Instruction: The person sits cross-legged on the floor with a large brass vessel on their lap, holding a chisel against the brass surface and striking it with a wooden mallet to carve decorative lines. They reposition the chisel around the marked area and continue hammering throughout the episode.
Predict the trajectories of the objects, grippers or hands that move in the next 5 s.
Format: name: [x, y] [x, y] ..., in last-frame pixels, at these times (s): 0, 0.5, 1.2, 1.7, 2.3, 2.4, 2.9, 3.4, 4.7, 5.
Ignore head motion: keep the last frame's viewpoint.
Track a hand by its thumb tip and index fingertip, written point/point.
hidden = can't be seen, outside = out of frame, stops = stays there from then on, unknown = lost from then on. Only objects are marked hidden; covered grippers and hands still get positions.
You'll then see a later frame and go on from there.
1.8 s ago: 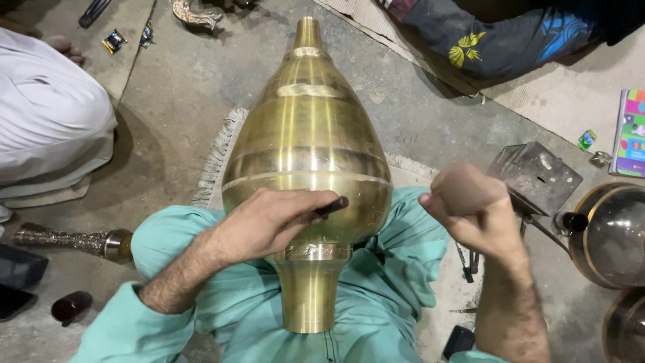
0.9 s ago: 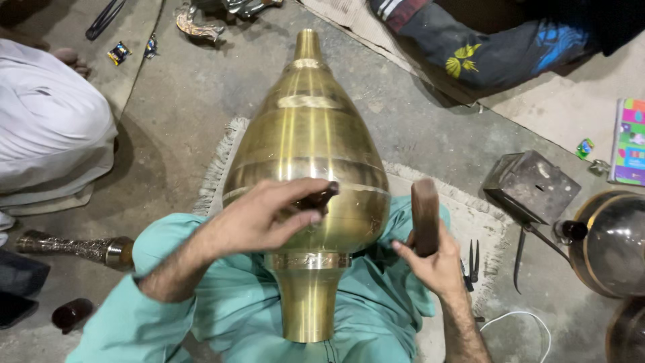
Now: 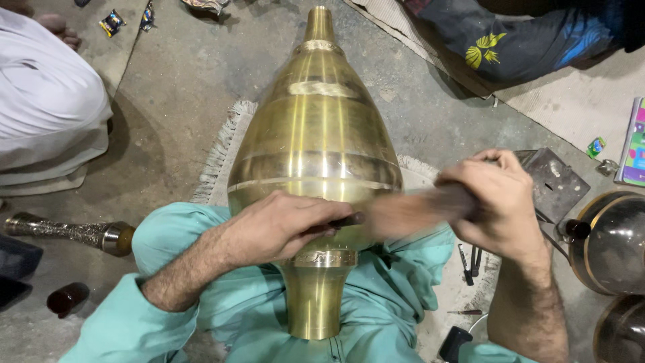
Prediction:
small dark metal chisel: [340, 222] [356, 243] [364, 188] [366, 196] [355, 176] [355, 174] [325, 162] [286, 202] [305, 177] [299, 178]
wooden mallet stick: [443, 205] [431, 246] [411, 210] [461, 198] [472, 147] [451, 158] [408, 128] [321, 98] [371, 89] [342, 75]
left hand: [332, 235]/[350, 212] [333, 245]/[373, 241] [345, 204]/[379, 181] [349, 209]/[384, 188] [343, 195]/[367, 161] [342, 194]/[366, 162] [323, 183]/[329, 149] [306, 205]/[284, 195] [314, 191]/[310, 177] [311, 192]/[305, 179]
right hand: [448, 204]/[443, 180] [428, 236]/[434, 222] [413, 232]/[418, 208] [433, 203]/[444, 190] [436, 174]/[445, 162] [441, 172]/[449, 156] [422, 148]/[419, 126] [360, 123]/[349, 70] [384, 87]/[370, 75] [362, 91]/[351, 57]

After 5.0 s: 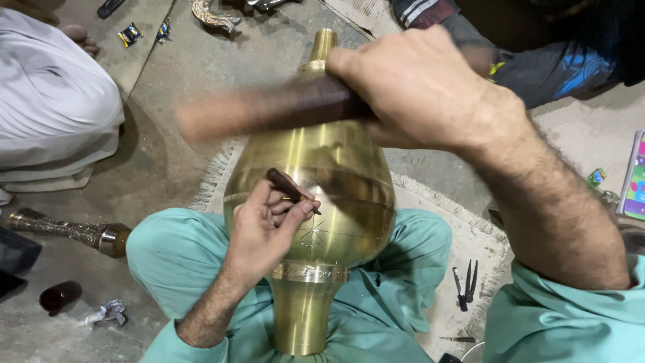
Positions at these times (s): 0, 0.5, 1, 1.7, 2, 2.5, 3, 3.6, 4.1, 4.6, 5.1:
small dark metal chisel: [294, 192] [295, 197] [302, 190] [330, 184] [344, 188] [282, 214] [283, 231] [289, 216] [293, 205] [308, 190] [325, 190]
wooden mallet stick: [338, 96] [360, 114] [356, 108] [426, 118] [420, 169] [392, 169] [297, 175] [350, 131] [348, 119] [360, 88] [387, 146]
left hand: [304, 206]/[300, 193] [306, 208]/[298, 197] [310, 208]/[303, 192] [326, 204]/[337, 173] [336, 207]/[352, 181] [298, 222]/[287, 209] [302, 234]/[280, 227] [298, 225]/[294, 214] [303, 216]/[296, 205] [312, 208]/[314, 187] [325, 207]/[327, 175]
right hand: [357, 112]/[348, 80] [377, 115]/[365, 100] [378, 120]/[365, 95] [418, 158]/[413, 116] [433, 189]/[429, 163] [403, 179]/[401, 165] [314, 181]/[304, 142] [321, 140]/[333, 120] [364, 123]/[345, 106] [375, 113]/[369, 81] [403, 157]/[398, 138]

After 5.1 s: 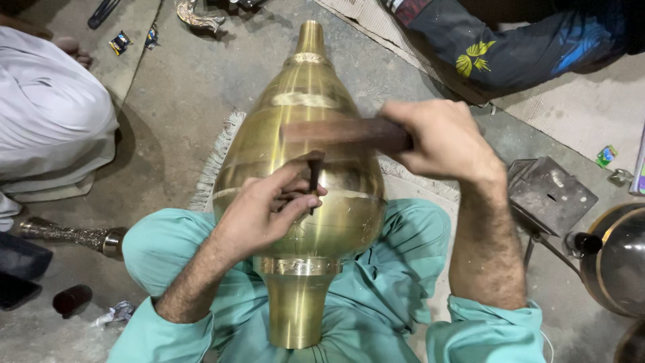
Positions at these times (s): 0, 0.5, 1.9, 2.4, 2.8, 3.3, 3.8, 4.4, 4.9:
small dark metal chisel: [313, 183] [305, 184] [344, 207] [332, 183] [272, 217] [278, 211] [285, 203] [315, 194] [331, 201]
wooden mallet stick: [375, 134] [363, 127] [409, 197] [427, 199] [380, 162] [281, 144] [330, 122] [413, 132] [423, 172]
left hand: [314, 200]/[315, 167] [309, 204]/[298, 168] [332, 223]/[362, 201] [330, 202]/[347, 170] [288, 223]/[272, 211] [290, 226]/[279, 211] [296, 216]/[286, 200] [311, 218]/[315, 181] [322, 219]/[339, 189]
right hand: [391, 144]/[385, 125] [381, 138]/[372, 121] [410, 207]/[410, 189] [402, 209]/[412, 197] [388, 163]/[383, 150] [305, 138]/[283, 114] [360, 134]/[349, 111] [398, 159]/[404, 137] [412, 193]/[417, 181]

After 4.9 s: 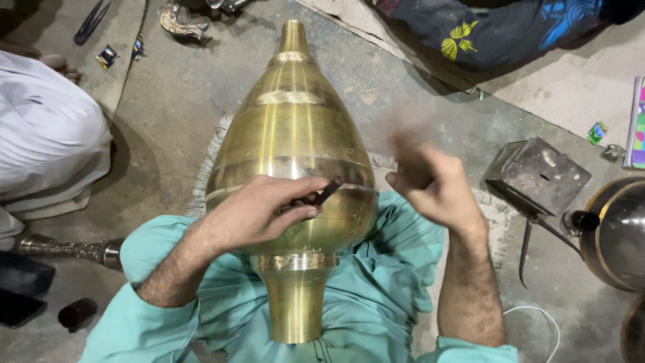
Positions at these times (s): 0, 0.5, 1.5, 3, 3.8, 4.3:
small dark metal chisel: [322, 196] [318, 196] [336, 220] [331, 185] [358, 225] [269, 158]
wooden mallet stick: [413, 161] [396, 168] [407, 214] [398, 187] [449, 229] [439, 211]
left hand: [315, 214]/[329, 183] [312, 216]/[320, 184] [317, 232]/[345, 215] [322, 207]/[331, 176] [336, 237]/[367, 223] [269, 184]/[277, 149]
right hand: [404, 183]/[407, 170] [410, 180]/[399, 152] [401, 207]/[414, 198] [400, 206]/[403, 181] [416, 227]/[431, 214] [398, 220]/[408, 212]

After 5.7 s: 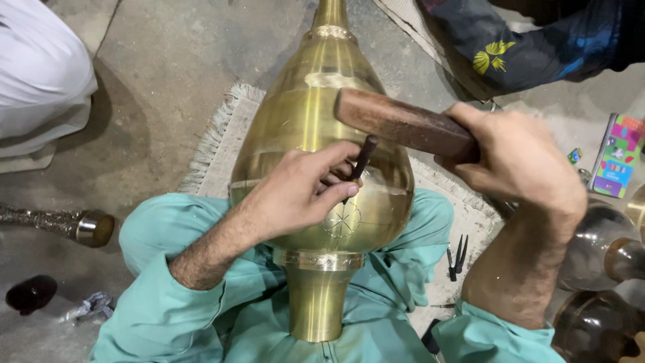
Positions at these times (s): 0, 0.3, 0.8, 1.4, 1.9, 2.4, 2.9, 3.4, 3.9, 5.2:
small dark metal chisel: [359, 168] [379, 172] [375, 168] [335, 162] [333, 174] [364, 213] [357, 227] [262, 181] [312, 168] [372, 235]
wooden mallet stick: [433, 133] [442, 153] [449, 157] [441, 134] [431, 206] [464, 234] [412, 240] [432, 223] [429, 200] [462, 281]
left hand: [353, 187]/[359, 158] [365, 196]/[384, 161] [369, 192]/[384, 163] [335, 187]/[339, 156] [330, 199]/[339, 170] [345, 225]/[372, 212] [326, 226]/[359, 222] [273, 204]/[273, 174] [318, 189]/[321, 161] [345, 230]/[384, 240]
right hand: [453, 161]/[448, 120] [445, 180]/[453, 155] [467, 180]/[463, 150] [439, 165]/[449, 139] [414, 229]/[426, 217] [412, 238]/[433, 237] [411, 236]/[428, 235] [390, 225]/[400, 217] [402, 223]/[411, 205] [416, 246]/[436, 243]

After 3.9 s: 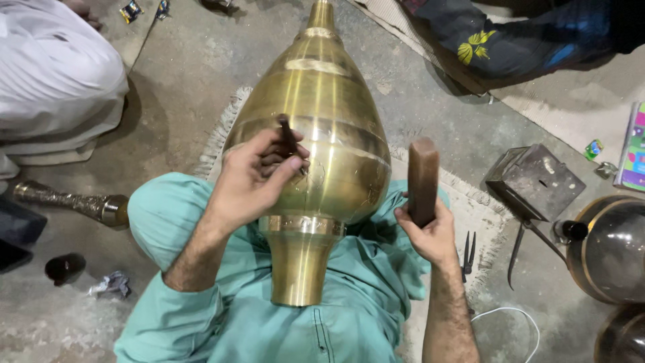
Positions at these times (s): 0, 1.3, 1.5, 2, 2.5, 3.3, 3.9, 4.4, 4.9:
small dark metal chisel: [291, 143] [351, 209] [351, 204] [344, 170] [322, 145] [286, 153] [302, 145] [343, 173] [351, 194]
wooden mallet stick: [422, 189] [456, 266] [449, 245] [481, 187] [471, 80] [376, 90] [353, 68] [413, 198] [482, 235]
left hand: [297, 162]/[300, 138] [324, 203]/[363, 214] [324, 202]/[360, 207] [325, 180]/[358, 164] [311, 165]/[328, 136] [296, 169]/[288, 151] [305, 164]/[303, 143] [323, 184]/[352, 173] [327, 199]/[364, 193]
right hand: [396, 212]/[405, 194] [409, 233]/[428, 229] [404, 232]/[424, 229] [414, 200]/[428, 191] [428, 146]/[428, 125] [396, 92]/[378, 78] [390, 90]/[382, 62] [391, 217]/[409, 203] [422, 228]/[440, 218]

